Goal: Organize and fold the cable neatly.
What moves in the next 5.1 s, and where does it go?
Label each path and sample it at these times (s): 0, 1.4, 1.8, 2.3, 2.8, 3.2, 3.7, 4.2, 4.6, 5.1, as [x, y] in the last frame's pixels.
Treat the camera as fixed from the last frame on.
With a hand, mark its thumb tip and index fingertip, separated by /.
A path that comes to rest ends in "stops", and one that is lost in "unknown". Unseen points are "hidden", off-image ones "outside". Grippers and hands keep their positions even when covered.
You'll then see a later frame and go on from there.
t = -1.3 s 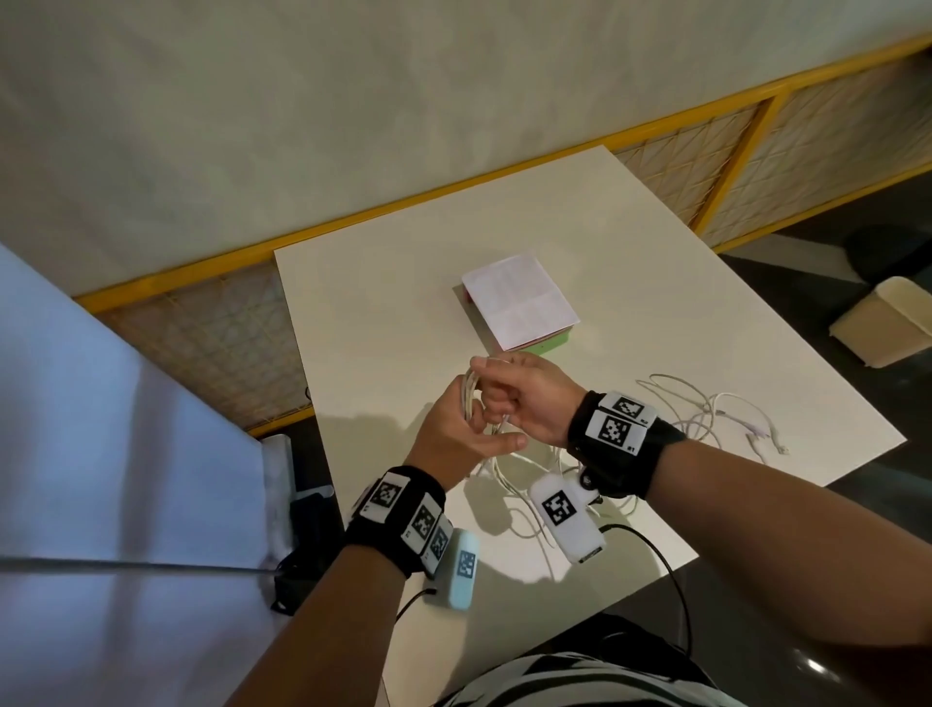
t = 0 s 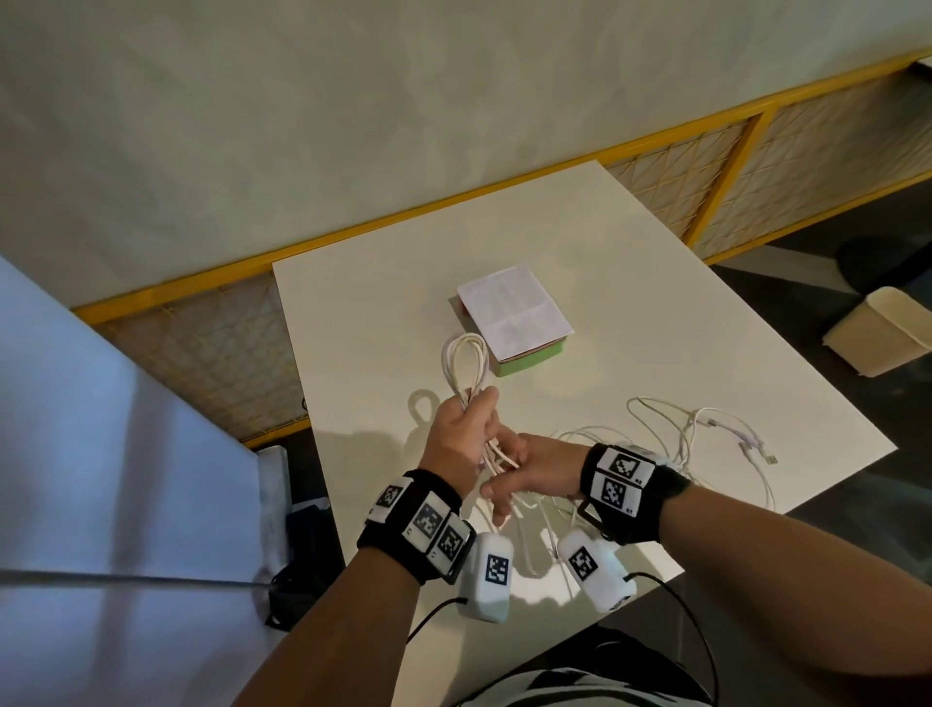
white cable bundle: [475, 401] [501, 452] [497, 433] [498, 419] [492, 412] [470, 401] [455, 422] [496, 445] [505, 462] [505, 428]
left hand: [495, 388]/[487, 431] [534, 464]/[515, 471] [549, 457]/[535, 437] [515, 454]/[514, 459] [526, 428]/[530, 446] [495, 381]/[509, 399] [487, 416]/[465, 435] [541, 463]/[536, 464] [546, 463]/[533, 472] [551, 450]/[533, 424]
right hand: [480, 499]/[477, 486] [518, 414]/[497, 394] [514, 406]/[480, 400] [501, 387]/[477, 373] [493, 391]/[459, 364] [499, 503]/[486, 451] [538, 445]/[547, 444] [509, 413]/[496, 383] [519, 418]/[500, 396] [526, 399]/[493, 390]

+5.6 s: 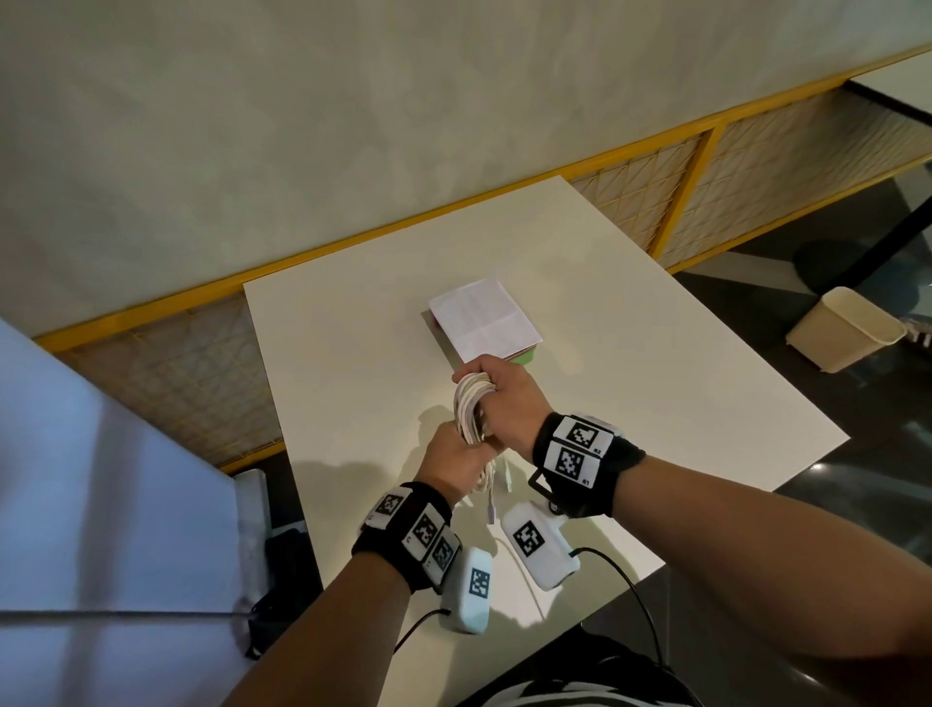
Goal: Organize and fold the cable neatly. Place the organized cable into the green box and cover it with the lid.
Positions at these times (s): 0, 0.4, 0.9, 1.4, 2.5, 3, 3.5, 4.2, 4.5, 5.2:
white cable bundle: [472, 423] [467, 419] [425, 414] [443, 443] [472, 477] [427, 465] [387, 388] [442, 348] [443, 346] [461, 359]
green box drawer: [523, 357] [523, 357] [523, 357] [523, 357] [523, 357] [523, 357] [523, 357] [513, 314] [520, 329] [545, 321]
left hand: [502, 440]/[501, 439] [500, 432]/[500, 442] [446, 389]/[445, 406] [461, 419]/[464, 460] [501, 491]/[501, 493] [449, 467]/[446, 478] [411, 378]/[409, 404] [464, 346]/[459, 364] [463, 349]/[459, 363] [483, 357]/[486, 375]
right hand: [492, 399]/[455, 381] [471, 397]/[447, 361] [475, 512]/[460, 503] [509, 465]/[495, 440] [484, 460]/[454, 414] [516, 415]/[517, 417] [527, 409]/[513, 371] [526, 387]/[509, 356] [532, 397]/[526, 388] [525, 386]/[526, 383]

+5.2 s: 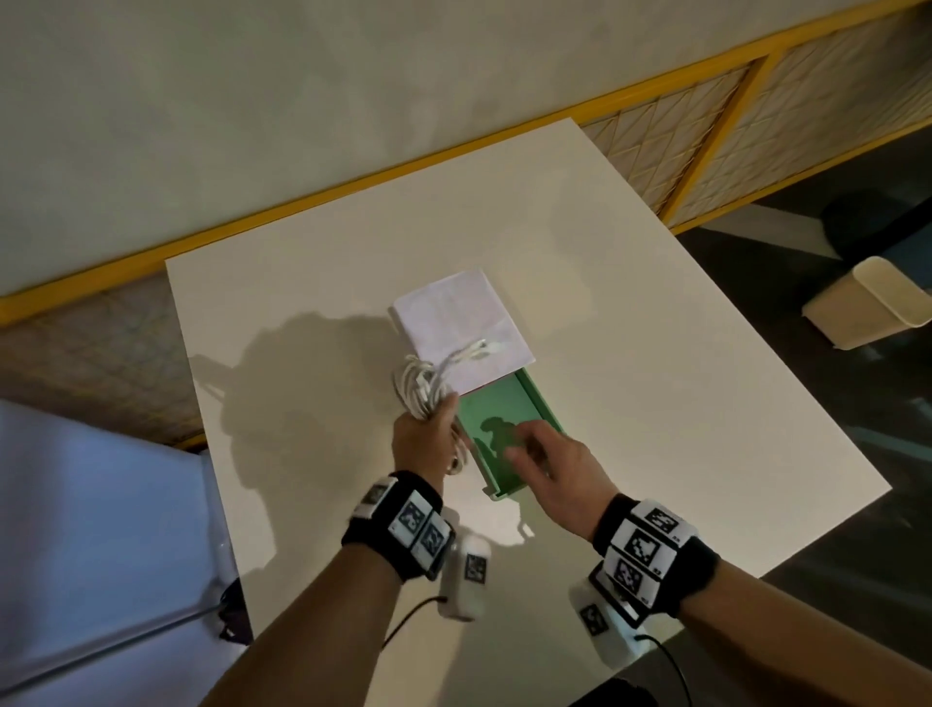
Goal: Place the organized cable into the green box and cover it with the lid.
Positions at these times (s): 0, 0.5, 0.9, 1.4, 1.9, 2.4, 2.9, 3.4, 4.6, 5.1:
white cable bundle: [428, 396] [451, 440] [476, 450] [494, 449] [496, 429] [499, 429] [533, 422] [518, 417] [509, 409] [497, 399]
left hand: [457, 393]/[459, 419] [476, 442]/[476, 465] [504, 434]/[505, 444] [509, 429]/[514, 442] [511, 406]/[537, 417] [520, 401]/[546, 418] [491, 438]/[490, 437] [461, 414]/[464, 400] [472, 409]/[466, 395] [429, 369]/[413, 341]
right hand: [507, 449]/[509, 435] [500, 440]/[510, 408] [505, 415]/[491, 427] [504, 407]/[495, 443] [493, 481]/[503, 411] [502, 460]/[524, 398] [544, 444]/[559, 403] [535, 435]/[547, 395] [538, 428]/[545, 387] [520, 411]/[531, 397]

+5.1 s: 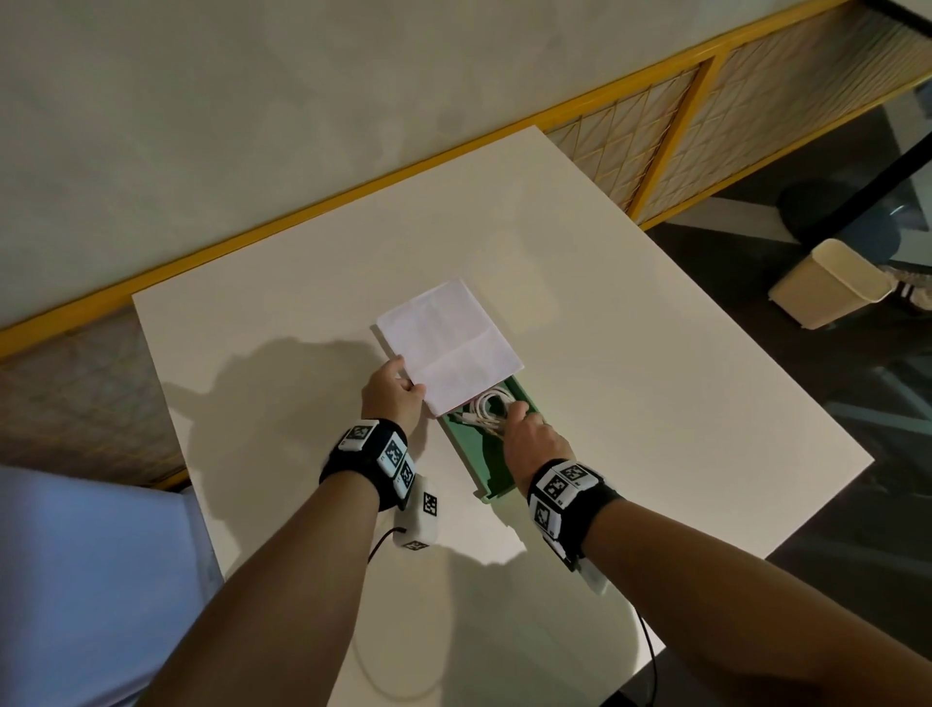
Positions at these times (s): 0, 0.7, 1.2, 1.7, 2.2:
green box drawer: [488, 440] [481, 428] [493, 423] [479, 410] [472, 404]
right hand: [513, 418]/[523, 403] [478, 430]/[506, 375] [543, 422]/[528, 425] [518, 380]/[506, 399] [519, 361]/[494, 384]

